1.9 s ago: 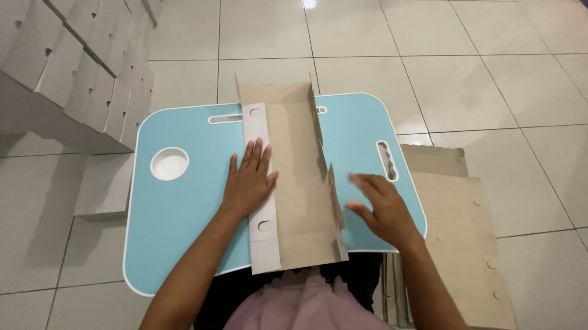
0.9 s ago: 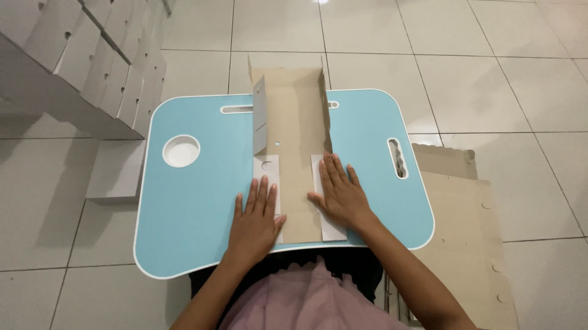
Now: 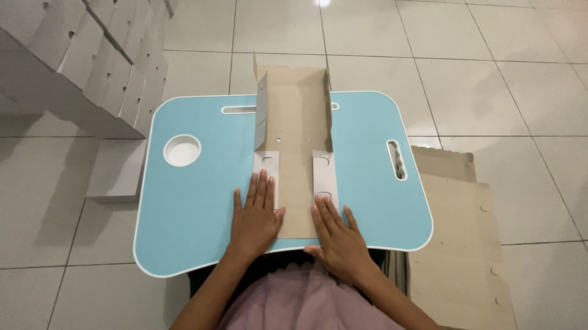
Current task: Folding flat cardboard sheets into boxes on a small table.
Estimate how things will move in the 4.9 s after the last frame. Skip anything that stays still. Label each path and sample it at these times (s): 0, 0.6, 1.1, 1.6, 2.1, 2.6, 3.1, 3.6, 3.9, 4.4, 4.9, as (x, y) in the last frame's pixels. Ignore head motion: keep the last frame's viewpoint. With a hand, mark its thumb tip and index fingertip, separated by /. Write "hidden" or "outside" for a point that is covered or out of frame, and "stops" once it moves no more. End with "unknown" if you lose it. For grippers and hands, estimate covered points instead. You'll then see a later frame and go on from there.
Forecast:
white and brown cardboard box: (295, 149) (296, 149) (296, 147) (294, 140) (290, 135) (288, 129) (286, 130) (283, 122) (285, 126) (290, 126) (287, 130)
left hand: (282, 210)/(268, 179) (280, 240)/(267, 217) (270, 217)/(269, 198) (253, 188)/(249, 189) (326, 208)/(321, 194) (323, 195)/(323, 187) (319, 191)/(319, 178) (321, 186)/(325, 170) (325, 186)/(331, 175) (271, 164)/(273, 152) (264, 177)/(255, 156)
right hand: (306, 247)/(316, 206) (327, 240)/(334, 215) (336, 223)/(334, 208) (337, 177)/(347, 185) (331, 169)/(341, 183) (337, 182)/(336, 168) (338, 179)/(339, 164) (335, 172)/(340, 156) (334, 176)/(335, 172) (345, 178)/(345, 172) (342, 168)/(345, 161)

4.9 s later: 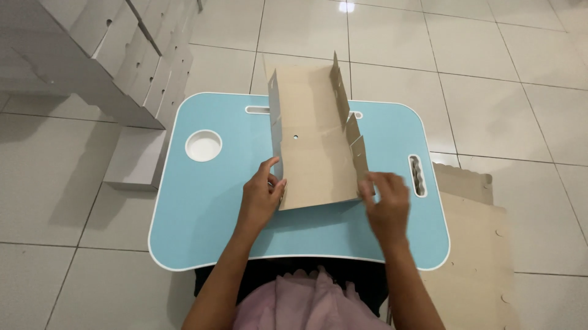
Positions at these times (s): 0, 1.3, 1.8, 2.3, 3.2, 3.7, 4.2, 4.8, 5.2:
white and brown cardboard box: (312, 138) (332, 131) (326, 131) (317, 131) (309, 132) (306, 133) stops
left hand: (284, 181)/(276, 159) (298, 183)/(288, 162) (293, 185)/(284, 167) (324, 136)/(322, 123) (335, 140)/(340, 133) (333, 145)/(338, 136) (334, 148)/(339, 137) (337, 150)/(341, 139) (337, 152)/(342, 138)
right hand: (363, 180)/(367, 174) (317, 194)/(318, 179) (291, 206)/(290, 195) (362, 141)/(367, 156) (358, 139)/(355, 144) (355, 142)/(353, 146) (356, 143)/(354, 147) (355, 146)/(353, 151) (355, 146)/(353, 152)

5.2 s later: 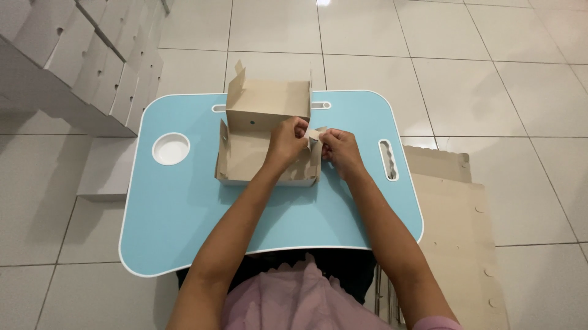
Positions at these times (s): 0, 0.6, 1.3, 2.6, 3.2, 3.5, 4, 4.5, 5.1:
left hand: (304, 143)/(308, 129) (304, 143)/(309, 129) (316, 146)/(319, 135) (237, 140)/(232, 119) (238, 135)/(230, 118) (237, 132)/(227, 124) (236, 129)/(219, 121) (243, 129)/(233, 130) (228, 135)/(218, 101)
right hand: (321, 135)/(319, 142) (321, 134)/(320, 137) (312, 129)/(314, 132) (251, 134)/(247, 122) (252, 135)/(245, 124) (250, 137)/(243, 128) (247, 141)/(243, 134) (244, 151)/(239, 145) (323, 99)/(317, 106)

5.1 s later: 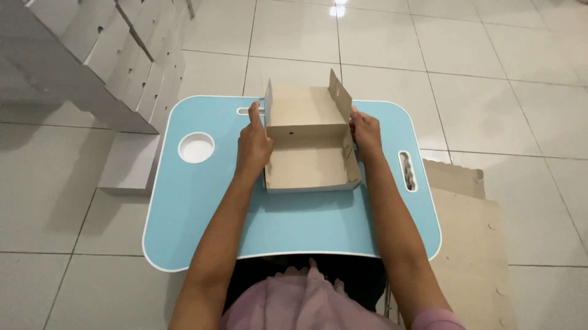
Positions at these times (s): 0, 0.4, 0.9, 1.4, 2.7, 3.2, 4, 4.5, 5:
white and brown cardboard box: (308, 137) (311, 134) (307, 121) (299, 99) (289, 109) (288, 113) (298, 114) (306, 117) (309, 116)
left hand: (263, 139)/(256, 105) (259, 113)/(259, 109) (272, 103)/(269, 104) (248, 71)/(240, 47) (329, 86)/(331, 59) (341, 91)/(347, 66) (275, 94)/(250, 93) (292, 118)/(283, 106) (265, 103)/(262, 91)
right hand: (354, 109)/(347, 117) (345, 117)/(346, 105) (343, 105)/(362, 81) (325, 91)/(358, 56) (356, 77)/(349, 76) (337, 83)/(347, 80) (365, 68)/(382, 72) (294, 78)/(305, 93) (284, 94)/(286, 92)

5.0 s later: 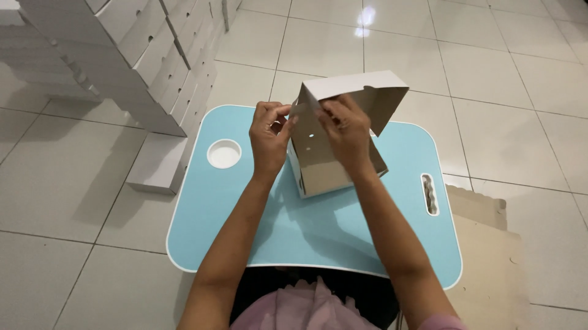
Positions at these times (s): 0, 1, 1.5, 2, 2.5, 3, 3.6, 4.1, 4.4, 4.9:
white and brown cardboard box: (338, 131) (344, 134) (347, 135) (342, 136) (329, 123) (332, 143) (338, 150) (339, 148) (334, 145) (301, 131)
left hand: (297, 117)/(295, 105) (304, 119)/(302, 114) (305, 120)/(297, 122) (293, 114)/(292, 105) (283, 106)/(286, 88) (281, 132)/(292, 108) (278, 149)/(295, 123) (324, 152)/(319, 123) (320, 153)/(314, 130) (276, 141)/(258, 123)
right hand: (316, 110)/(318, 108) (307, 126)/(312, 121) (306, 131)/(307, 125) (369, 153)/(397, 118) (376, 123)/(369, 125) (372, 137)/(365, 118) (368, 144)/(372, 117) (368, 159)/(368, 136) (363, 163)/(361, 142) (339, 143)/(346, 121)

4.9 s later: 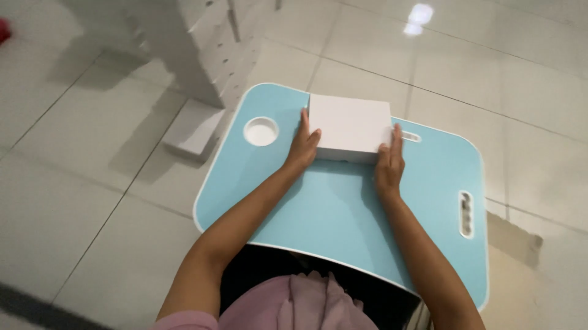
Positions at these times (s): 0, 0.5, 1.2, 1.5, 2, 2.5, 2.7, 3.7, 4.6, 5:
white and brown cardboard box: (349, 126) (172, 93) (170, 115) (172, 119) (172, 119) hidden hidden hidden hidden hidden
flat brown cardboard sheet: (503, 303) (503, 303) (503, 303) (503, 303) (503, 303) (503, 303) (503, 303) (503, 303) outside outside
left hand: (318, 131)/(303, 110) (159, 118)/(141, 106) (175, 146)/(157, 146) (178, 145)/(157, 149) (251, 152)/(251, 129) (375, 177)/(379, 153) (405, 193)/(410, 169) (422, 204)/(428, 179) stops
right hand: (383, 145)/(395, 124) (239, 98)/(238, 81) (211, 95)/(209, 79) (211, 96)/(210, 83) (274, 128)/(281, 114) (429, 183)/(443, 170) (490, 218)/(503, 215) (431, 234)/(445, 218) (480, 247)/(480, 245) outside

